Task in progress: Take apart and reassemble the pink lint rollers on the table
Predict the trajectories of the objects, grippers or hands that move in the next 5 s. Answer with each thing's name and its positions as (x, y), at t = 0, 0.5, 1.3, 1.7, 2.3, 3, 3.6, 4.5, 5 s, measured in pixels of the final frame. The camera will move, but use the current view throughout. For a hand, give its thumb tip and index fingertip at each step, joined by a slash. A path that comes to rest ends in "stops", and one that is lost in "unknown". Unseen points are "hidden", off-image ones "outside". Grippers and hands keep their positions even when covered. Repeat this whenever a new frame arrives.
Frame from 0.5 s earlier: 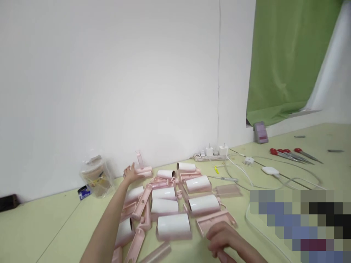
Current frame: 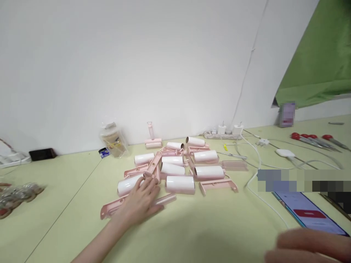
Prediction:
white adhesive roll: (180, 183) (180, 183) (194, 200) (208, 198) (221, 186) (207, 215) (203, 228) (198, 236) (198, 238)
translucent roller cover: (180, 190) (180, 190) (193, 200) (197, 192) (185, 211) (185, 193) stops
translucent pink handle tube: (165, 199) (173, 214) (158, 197) stops
pink round roller end plug: hidden hidden hidden hidden (211, 184) (192, 217) (178, 212) stops
left hand: (163, 206)/(163, 191) (167, 221)/(170, 216) (192, 194)/(180, 182) (201, 179)/(193, 173) (184, 219)/(170, 193) (183, 207)/(194, 209) (173, 200)/(179, 197) (176, 212)/(181, 205) (175, 211)/(181, 205)

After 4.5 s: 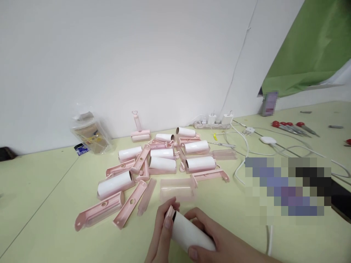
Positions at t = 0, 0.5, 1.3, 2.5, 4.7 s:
white adhesive roll: (192, 235) (191, 237) (195, 238) (191, 232) (200, 240)
pink roller frame: (131, 203) (131, 203) (131, 203) (131, 203) (171, 233)
pink round roller end plug: (171, 214) (170, 214) (175, 220) (207, 224) hidden
left hand: (167, 214)/(173, 202) (166, 213)/(173, 203) (174, 223)/(181, 206) (173, 220)/(201, 218) (162, 199)/(172, 192)
right hand: (191, 255)/(183, 228) (189, 254)/(183, 229) (190, 254)/(184, 233) (195, 259)/(186, 219) (200, 222)/(196, 221)

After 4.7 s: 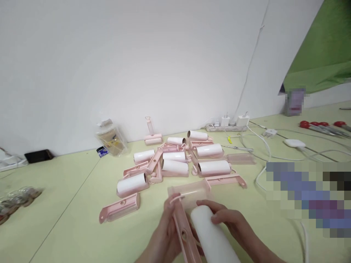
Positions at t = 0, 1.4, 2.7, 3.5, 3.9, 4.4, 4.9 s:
white adhesive roll: (213, 237) (190, 239) (201, 244) (182, 226) (182, 236) (187, 241) (229, 207)
pink roller frame: (185, 234) (201, 234) (210, 223) (191, 210) (184, 209) (190, 213) (244, 207)
pink round roller end plug: hidden hidden outside (198, 257) outside outside (234, 186)
left hand: (175, 199)/(185, 194) (176, 208)/(177, 197) (196, 202)/(193, 193) (173, 191)/(179, 185) (171, 195)/(176, 194) (176, 198)/(190, 194) (192, 213)/(172, 181)

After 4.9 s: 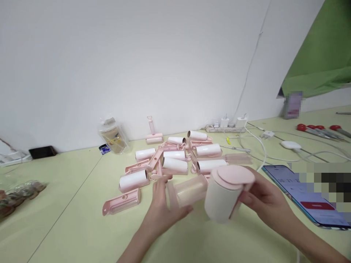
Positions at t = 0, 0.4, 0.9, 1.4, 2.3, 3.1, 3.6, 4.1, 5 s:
white adhesive roll: (224, 197) (199, 203) (190, 216) (199, 219) (207, 217) (207, 217) (206, 221) (199, 220) (201, 225)
translucent roller cover: (189, 192) (200, 214) (184, 220) (199, 223) (207, 222) (207, 222) (206, 225) (200, 226) (201, 229)
pink roller frame: (237, 197) (196, 194) (189, 209) (197, 207) (200, 210) (198, 210) (197, 213) (194, 213) (206, 215)
translucent pink handle tube: (171, 193) (171, 193) (171, 193) (167, 187) (202, 192) (204, 191) (203, 197) (195, 199) (193, 194)
left hand: (190, 206)/(173, 177) (190, 224)/(183, 196) (183, 234)/(179, 194) (171, 194)/(170, 187) (201, 220)/(195, 204) (197, 216)/(196, 206) (198, 216)/(193, 209) (192, 220)/(192, 205) (213, 199)/(208, 199)
right hand: (235, 195)/(228, 172) (196, 200)/(188, 188) (188, 218)/(181, 204) (203, 191)/(196, 178) (199, 196)/(195, 189) (193, 197)/(206, 195) (206, 208)/(195, 208) (203, 210)/(184, 175) (225, 150)/(226, 147)

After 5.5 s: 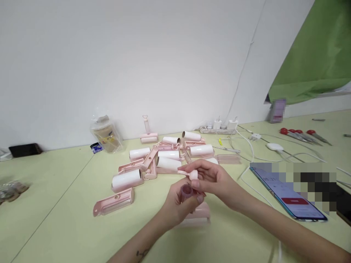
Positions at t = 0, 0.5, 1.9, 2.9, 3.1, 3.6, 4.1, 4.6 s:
white adhesive roll: (195, 220) (193, 221) (193, 220) (194, 228) (194, 226) (197, 228) (198, 228) (193, 232)
translucent roller cover: (195, 224) (194, 225) (193, 224) (194, 233) (194, 231) (197, 233) (198, 233) (193, 237)
pink roller frame: (198, 211) (196, 212) (194, 212) (196, 218) (194, 218) (199, 220) (199, 219) (195, 220)
pink handle cap with loop: (190, 175) (199, 175) (191, 179) (191, 182) (191, 181) (192, 185) (190, 183) (192, 180)
left hand: (205, 194)/(198, 196) (205, 196)/(199, 197) (189, 181)/(192, 201) (181, 187)/(195, 194) (188, 189)/(200, 190) (194, 188)/(192, 195) (185, 186)/(190, 200) (186, 193)/(196, 204)
right hand: (193, 180)/(187, 171) (199, 180)/(196, 182) (185, 188)/(193, 204) (181, 187)/(177, 194) (178, 188)/(171, 191) (185, 193)/(174, 202) (180, 195)/(174, 202) (178, 184)/(195, 184)

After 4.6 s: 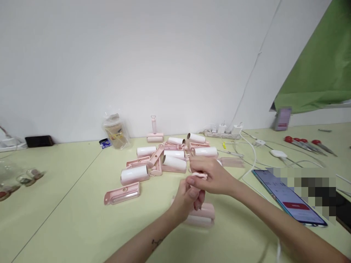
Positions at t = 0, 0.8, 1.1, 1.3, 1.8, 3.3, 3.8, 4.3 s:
pink roller frame: (201, 210) (202, 213) (202, 214) (197, 215) (199, 217) (183, 214) (184, 220) (184, 225)
pink handle cap with loop: (199, 175) (202, 181) (202, 186) (200, 176) (200, 181) (217, 208) (221, 219) (224, 228)
left hand: (194, 185)/(201, 199) (201, 178)/(200, 202) (204, 187)/(207, 211) (203, 177)/(203, 205) (208, 185)/(198, 201) (232, 245)/(221, 227) unknown
right hand: (186, 178)/(201, 179) (197, 187)/(206, 195) (190, 187)/(201, 193) (189, 181)/(202, 188) (191, 186)/(205, 190) (203, 214)/(191, 223) unknown

